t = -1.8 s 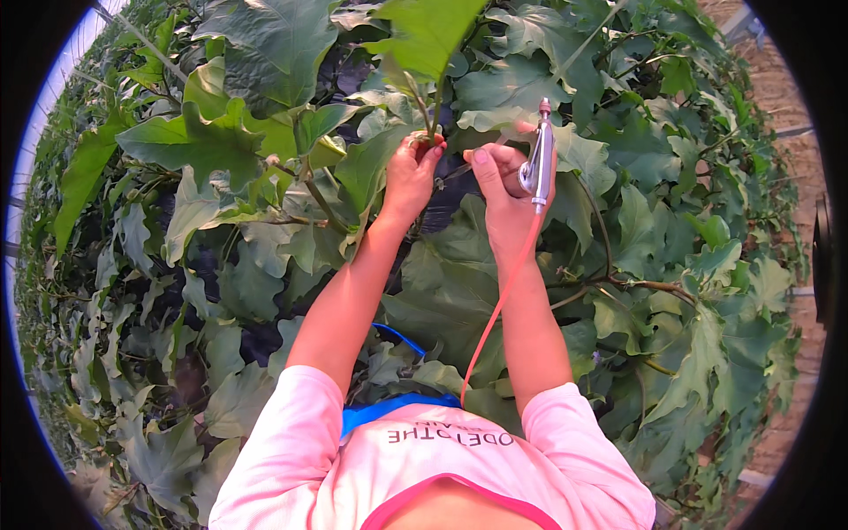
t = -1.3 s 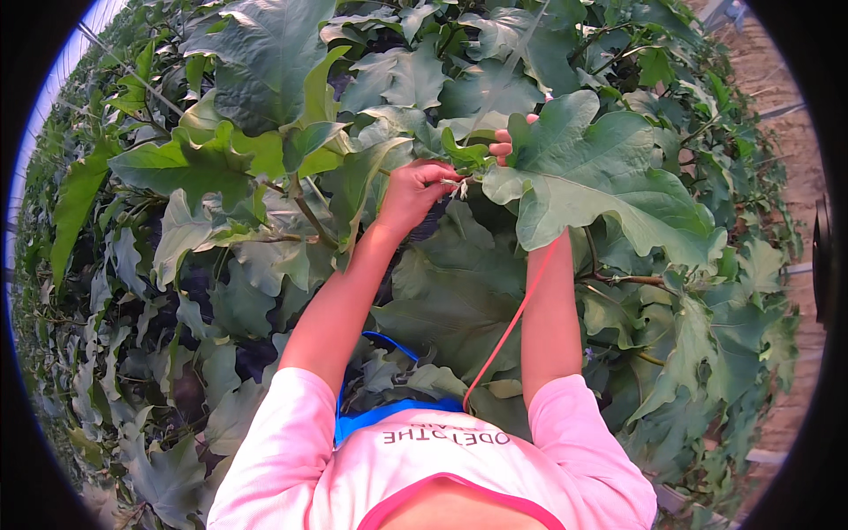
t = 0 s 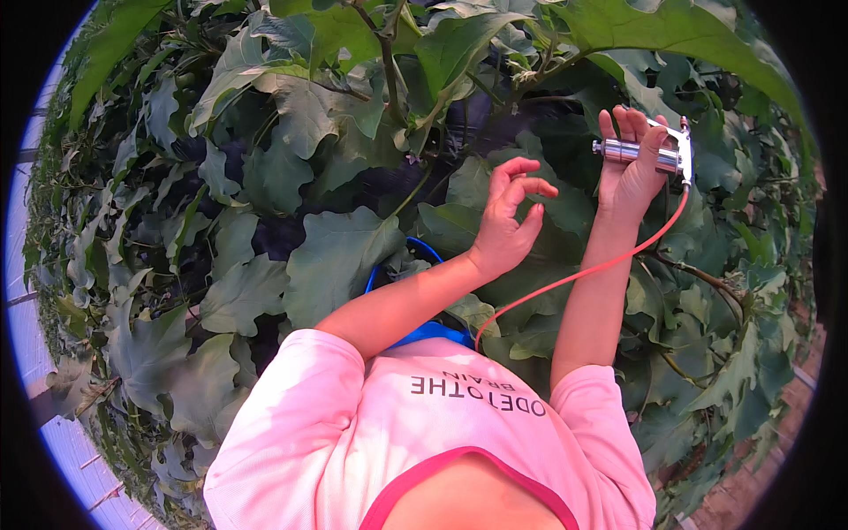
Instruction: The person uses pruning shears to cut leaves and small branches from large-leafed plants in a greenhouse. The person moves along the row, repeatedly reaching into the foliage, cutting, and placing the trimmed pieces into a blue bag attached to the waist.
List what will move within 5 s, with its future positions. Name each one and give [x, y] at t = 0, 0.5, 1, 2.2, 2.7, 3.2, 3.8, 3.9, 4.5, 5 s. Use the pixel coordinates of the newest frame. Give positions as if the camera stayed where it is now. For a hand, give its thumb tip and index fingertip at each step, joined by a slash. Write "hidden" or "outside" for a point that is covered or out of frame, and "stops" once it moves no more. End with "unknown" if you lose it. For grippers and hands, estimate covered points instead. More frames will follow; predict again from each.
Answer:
silver metal trigger tool with orange hose: [662, 156] [536, 210] [582, 260] [454, 383] [490, 230] [546, 333] [494, 348] [491, 317] [474, 74] [530, 97]
left hand: [529, 208]/[536, 188] [445, 162]/[407, 119] [476, 193]/[500, 175] outside [360, 213]/[392, 200] [485, 171]/[490, 151] [434, 241]/[473, 234] [401, 251]/[439, 249] [404, 26]/[403, 16] [422, 47]/[436, 37]
right hand: [657, 132]/[656, 118] [504, 207]/[528, 191] [533, 233]/[575, 207] [431, 324]/[487, 321] [447, 188]/[508, 178] [536, 272]/[579, 287] [477, 289]/[533, 302] [469, 269]/[526, 275] [413, 63]/[471, 41] [466, 65]/[527, 59]

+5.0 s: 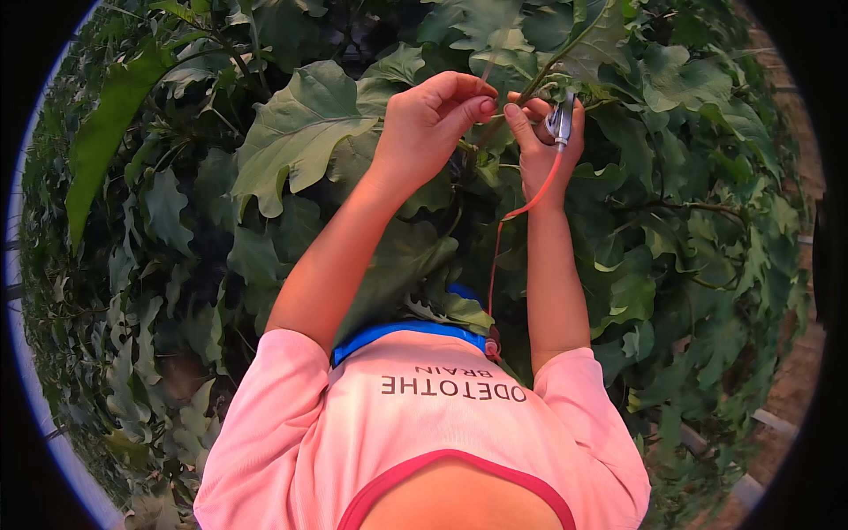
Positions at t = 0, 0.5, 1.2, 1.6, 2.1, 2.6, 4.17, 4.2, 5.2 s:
silver metal trigger tool with orange hose: [560, 122] [457, 86] [567, 161] [568, 190] [580, 153] [336, 244] [203, 196] [191, 199] [190, 213]
left hand: [487, 101]/[489, 89] [384, 108]/[360, 77] [465, 158]/[472, 133] [480, 78]/[465, 58] [450, 130]/[441, 97] [317, 221]/[322, 179] [134, 167]/[134, 158] [133, 162]/[132, 153] [205, 132]/[207, 127]
right hand: [505, 105]/[545, 88] [422, 113]/[430, 72] [532, 166]/[540, 121] [530, 191]/[545, 162] [538, 131]/[562, 116] [288, 227]/[332, 172] [201, 192]/[211, 164] [189, 195]/[199, 167] [172, 206]/[190, 183]

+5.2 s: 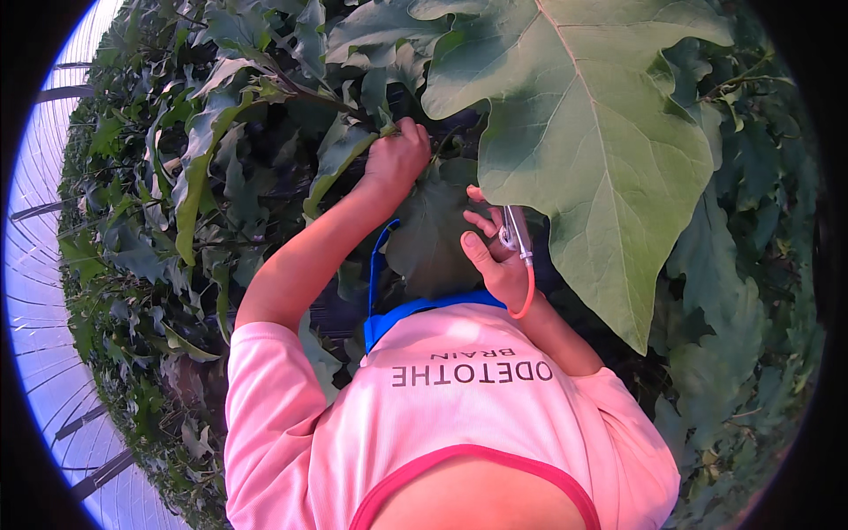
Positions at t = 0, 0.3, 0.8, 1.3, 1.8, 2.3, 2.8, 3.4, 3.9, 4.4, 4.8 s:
silver metal trigger tool with orange hose: [515, 232] [509, 236] [494, 243] [480, 250] [526, 214] [509, 216] [299, 303] [233, 211] [245, 215] [266, 220] [275, 227]
leafy green side shoot: [341, 156] [350, 179] [354, 179] [321, 163] [326, 136] [382, 290] hidden hidden hidden hidden hidden
left hand: [408, 144]/[405, 137] [407, 159]/[401, 153] [402, 164]/[400, 157] [392, 144]/[396, 141] [310, 201]/[331, 195] [411, 306]/[409, 300] [270, 322]/[269, 313] [223, 244]/[221, 244] [241, 245]/[236, 246] [233, 253]/[232, 243] [233, 249]/[231, 242]
right hand: [466, 239]/[478, 198] [463, 257]/[474, 210] [485, 275]/[493, 216] [454, 278]/[438, 242] [494, 236]/[486, 199] [473, 235]/[470, 193] [291, 309]/[294, 265] [218, 230]/[220, 197] [230, 234]/[233, 202] [251, 239]/[254, 207] [259, 245]/[263, 213]

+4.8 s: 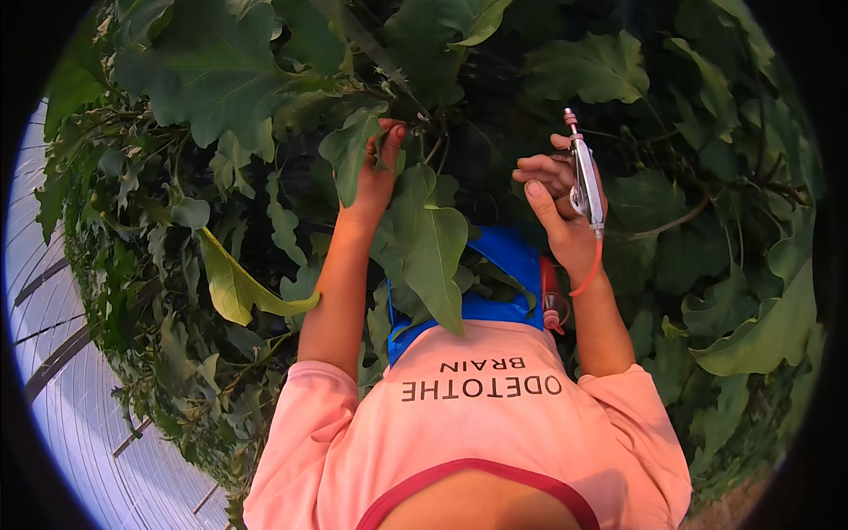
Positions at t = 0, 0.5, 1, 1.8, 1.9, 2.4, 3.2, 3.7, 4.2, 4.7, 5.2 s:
silver metal trigger tool with orange hose: [587, 183] [591, 186] [601, 118] [595, 83] [582, 147] [526, 145] [512, 114] [597, 175] [358, 309] [382, 291] outside
left hand: [402, 133]/[396, 120] [381, 142]/[375, 127] [377, 244]/[380, 213] [487, 110]/[504, 88] [486, 107]/[492, 102] [446, 113]/[456, 102] [364, 136]/[374, 127] [373, 176]/[379, 169] [434, 139]/[437, 134] [394, 154]/[385, 160] [319, 117]/[306, 94]
right hand: [531, 183]/[553, 137] [535, 189]/[555, 142] [527, 123]/[548, 69] [523, 64]/[565, 42] [533, 109]/[570, 82] [425, 155]/[491, 95] [487, 110]/[510, 73] [521, 120]/[592, 100] [370, 323]/[359, 277] [362, 289]/[369, 247] outside

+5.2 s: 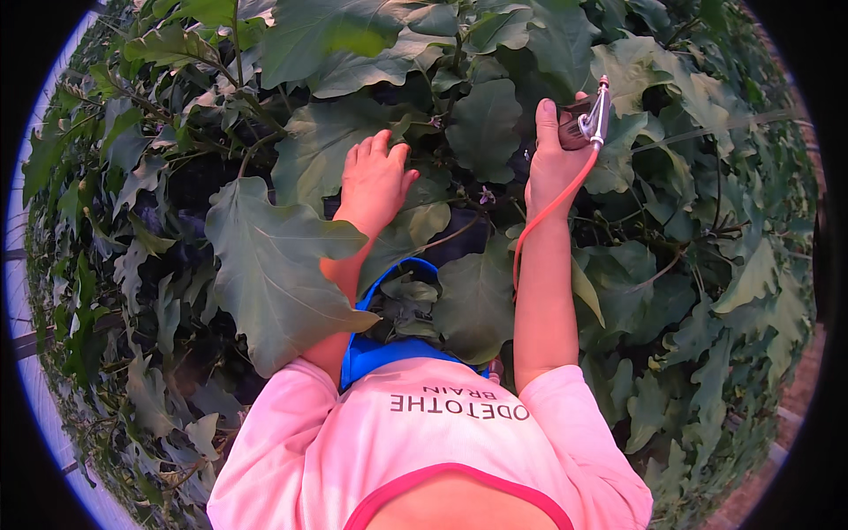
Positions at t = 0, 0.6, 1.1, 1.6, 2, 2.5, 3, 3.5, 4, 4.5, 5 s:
silver metal trigger tool with orange hose: [592, 119] [579, 113] [577, 109] [560, 101] [554, 129] [305, 231] [293, 223] [305, 220] [309, 156] [264, 184] [298, 274]
small green leaf sprig: hidden [449, 88] [472, 116] [457, 172] hidden hidden hidden hidden hidden hidden hidden
left hand: [413, 175]/[405, 150] [449, 96]/[461, 95] [471, 100]/[477, 101] [470, 155]/[480, 160] [236, 285]/[233, 268] [289, 259]/[296, 241] [347, 217]/[358, 207] [309, 113]/[302, 90] [251, 69]/[235, 50] [243, 88]/[243, 68] [260, 158]/[268, 141]
right hand: [545, 101]/[580, 94] [539, 101]/[577, 99] [535, 101]/[573, 101] [523, 102]/[565, 90] [499, 123]/[540, 92] [273, 241]/[315, 179] [263, 220]/[311, 177] [272, 219]/[313, 178] [278, 165]/[308, 129] [246, 183]/[265, 151] [293, 236]/[316, 211]

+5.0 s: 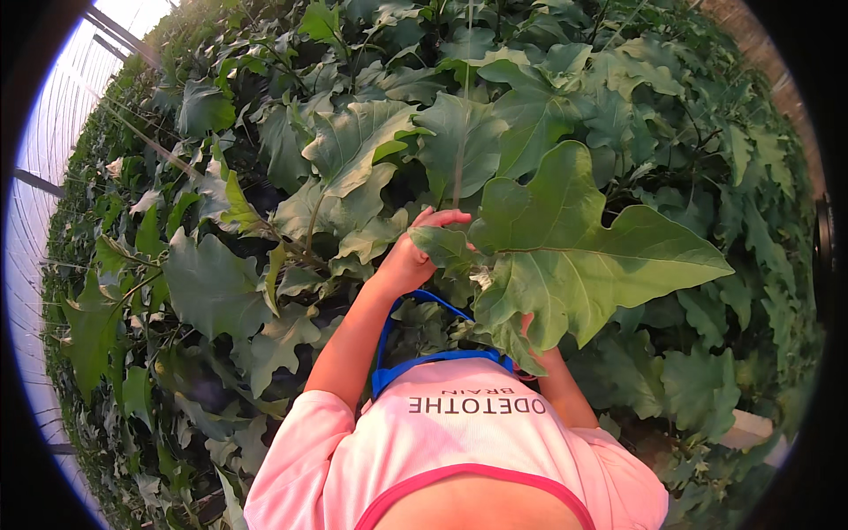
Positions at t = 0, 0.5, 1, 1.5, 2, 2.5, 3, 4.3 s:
silver metal trigger tool with orange hose: [517, 331] [434, 259] [458, 286] [475, 277] [482, 279] [503, 280] [488, 325] [482, 346]
left hand: [447, 254]/[458, 234] [374, 157]/[334, 127] [409, 266]/[387, 241] [403, 187]/[393, 181] [395, 205]/[390, 200] [442, 317]/[440, 304] [319, 285]/[318, 285] [334, 275]/[333, 274]
right hand: [493, 307]/[506, 276] [435, 269]/[439, 233] [452, 293]/[461, 260] [459, 286]/[474, 254] [464, 286]/[477, 251] [476, 283]/[494, 243] [454, 329]/[469, 280] [453, 351]/[465, 307]

